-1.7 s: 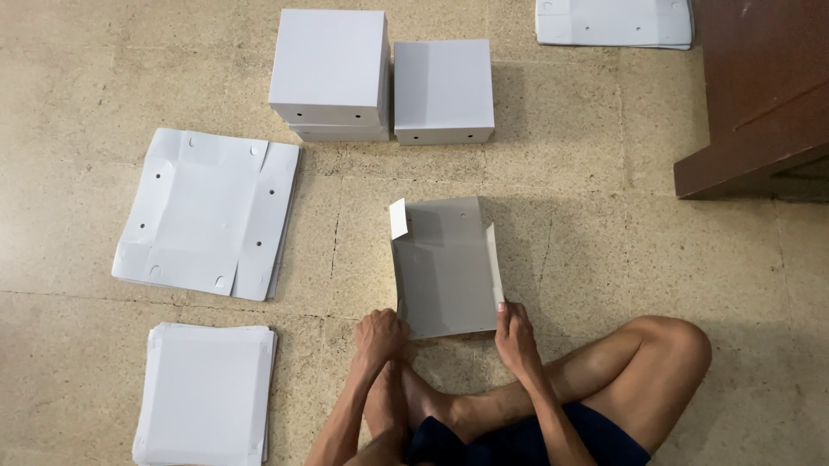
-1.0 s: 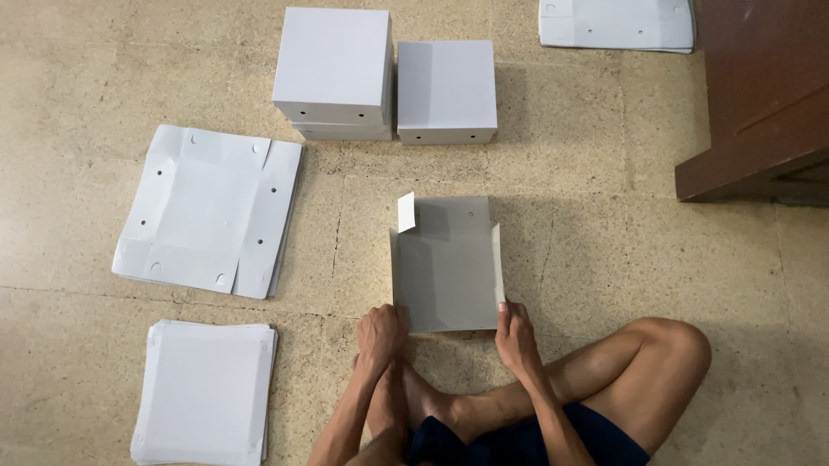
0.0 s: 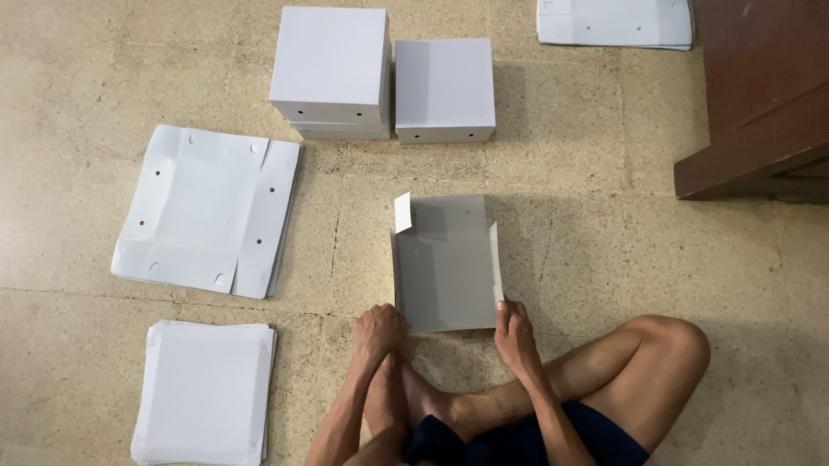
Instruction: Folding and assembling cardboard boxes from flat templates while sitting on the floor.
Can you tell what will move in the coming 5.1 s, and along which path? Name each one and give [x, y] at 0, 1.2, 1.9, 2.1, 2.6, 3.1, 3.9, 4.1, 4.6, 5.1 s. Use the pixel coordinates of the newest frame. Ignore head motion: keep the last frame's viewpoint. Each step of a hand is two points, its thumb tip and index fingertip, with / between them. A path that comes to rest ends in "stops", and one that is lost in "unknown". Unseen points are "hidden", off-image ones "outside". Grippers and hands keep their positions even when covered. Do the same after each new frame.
left hand: [396, 319]/[391, 329] [394, 317]/[389, 328] [394, 312]/[390, 331] [399, 314]/[388, 331] [393, 318]/[387, 328] [394, 316]/[388, 326] [399, 325]/[387, 334] [397, 327]/[388, 336] [393, 314]/[387, 325] [448, 326]/[436, 308]

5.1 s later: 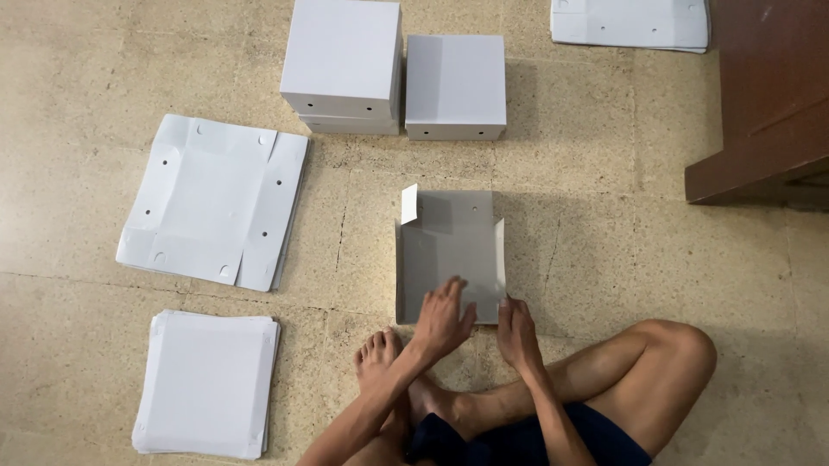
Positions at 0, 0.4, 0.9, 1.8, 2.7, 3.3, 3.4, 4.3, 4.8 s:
left hand: [450, 322]/[438, 304] [492, 332]/[495, 319] [486, 331]/[488, 302] [486, 334]/[489, 313] [484, 331]/[491, 308] [482, 333]/[495, 317] [483, 333]/[495, 314] [489, 319]/[491, 313] [492, 318]/[494, 315]
right hand: [506, 298]/[504, 297] [506, 304]/[496, 314] [495, 316]/[494, 322] [504, 321]/[500, 326] [506, 317]/[500, 315] [507, 315]/[501, 310] [507, 314]/[501, 311] [503, 324]/[504, 327] [494, 321]/[502, 328]

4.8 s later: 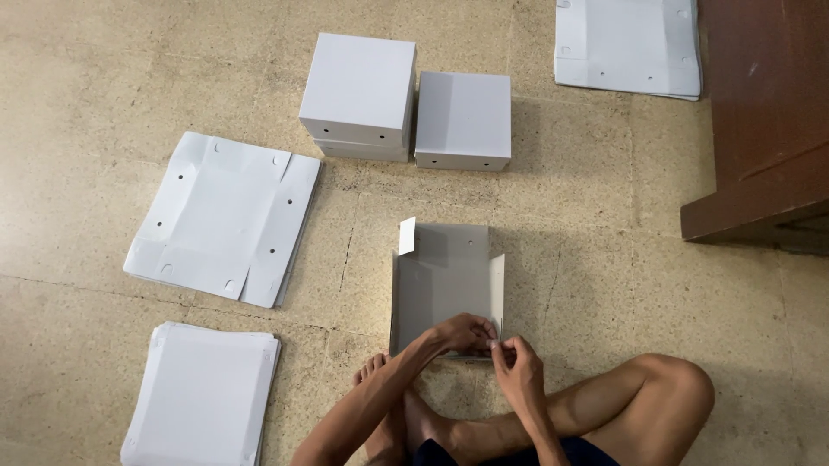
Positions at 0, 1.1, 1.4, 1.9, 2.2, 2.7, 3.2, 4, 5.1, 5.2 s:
left hand: [491, 346]/[494, 343] [395, 346]/[385, 358] [393, 342]/[384, 356] [392, 339]/[386, 354] [400, 336]/[384, 355] [396, 344]/[386, 356] [396, 336]/[388, 346] [396, 338]/[387, 350] stops
right hand: [494, 348]/[502, 355] [499, 355]/[509, 373] [500, 353]/[510, 366] [501, 351]/[512, 360] [499, 347]/[512, 364] [504, 356]/[511, 372] [504, 346]/[514, 355] [505, 348]/[514, 365] stops

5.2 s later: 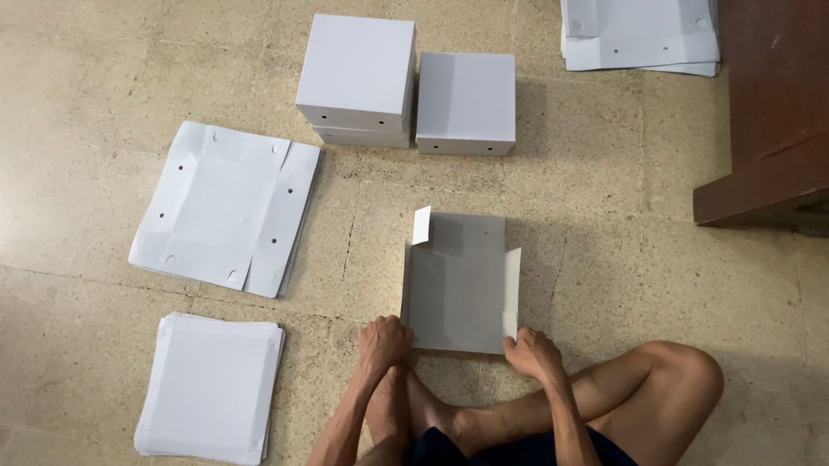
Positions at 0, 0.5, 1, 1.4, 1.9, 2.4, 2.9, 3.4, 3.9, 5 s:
left hand: [400, 330]/[390, 343] [399, 328]/[393, 339] [407, 324]/[394, 337] [408, 327]/[399, 337] [405, 328]/[399, 337] [410, 332]/[398, 346] [403, 335]/[393, 349] [402, 333]/[395, 347] [405, 336]/[397, 349] [423, 262]/[409, 249]
right hand: [510, 341]/[520, 352] [509, 336]/[521, 345] [507, 331]/[519, 349] [507, 337]/[517, 348] [511, 333]/[522, 343] [510, 335]/[524, 354] [510, 341]/[519, 350] [511, 340]/[522, 349] [513, 346]/[521, 355] [518, 270]/[529, 271]

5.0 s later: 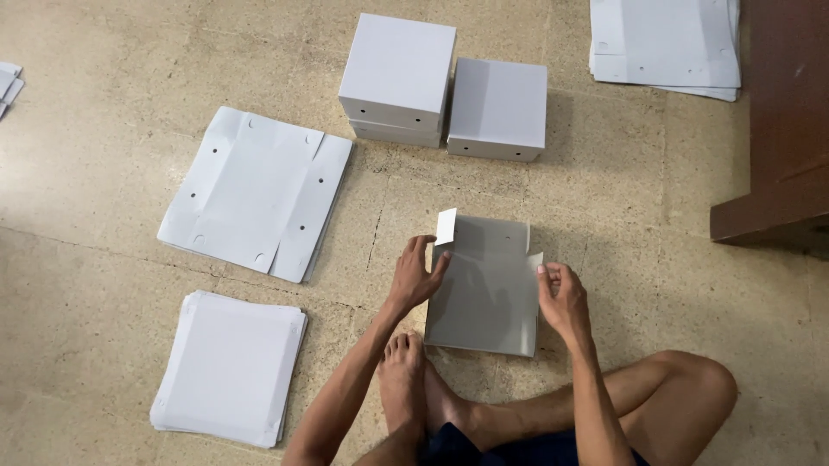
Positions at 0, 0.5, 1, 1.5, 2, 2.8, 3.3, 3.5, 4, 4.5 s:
left hand: [446, 254]/[431, 241] [468, 241]/[452, 242] [460, 242]/[456, 236] [456, 245]/[452, 222] [455, 243]/[452, 221] [464, 268]/[454, 242] [476, 248]/[452, 233] [477, 244]/[452, 218] [476, 226]/[459, 201] [479, 231]/[462, 204]
right hand: [540, 268]/[548, 271] [511, 239]/[528, 255] [503, 250]/[512, 251] [511, 243]/[511, 244] [507, 252]/[503, 258] [494, 252]/[501, 243] [487, 243]/[506, 220] [484, 240]/[500, 215] [485, 228]/[498, 204] [482, 231]/[495, 206]

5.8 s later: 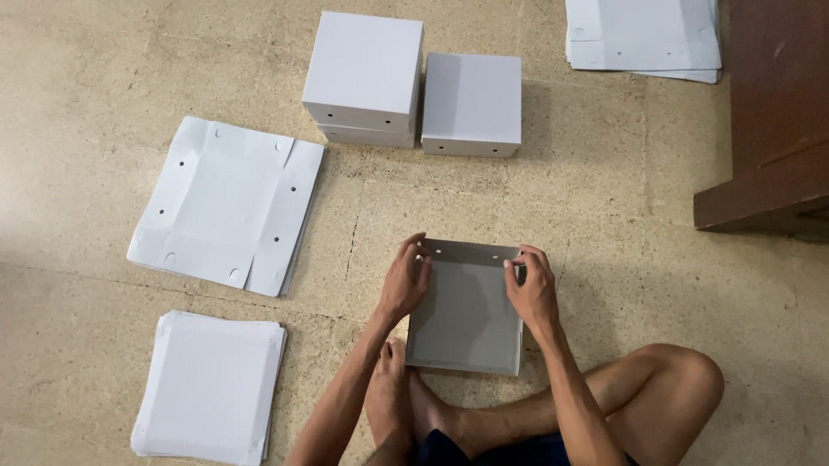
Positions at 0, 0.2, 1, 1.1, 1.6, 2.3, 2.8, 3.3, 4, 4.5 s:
white cardboard box with grey interior: [466, 308] [465, 314] [468, 317] [468, 316] [468, 296] [468, 298] [469, 297] [465, 299] [463, 304] [460, 286]
left hand: [430, 262]/[430, 258] [418, 274]/[421, 247] [423, 278]/[434, 253] [426, 279]/[434, 253] [425, 263]/[437, 241] [426, 259]/[434, 241] [424, 264]/[434, 240] [419, 264]/[421, 227] [412, 255]/[418, 241] [414, 247]/[421, 227]
right hand: [507, 262]/[514, 264] [514, 273]/[516, 262] [511, 283]/[505, 264] [513, 280]/[504, 265] [517, 271]/[501, 251] [517, 269]/[501, 253] [517, 268]/[501, 250] [514, 270]/[517, 234] [510, 267]/[507, 245] [507, 259]/[504, 232]

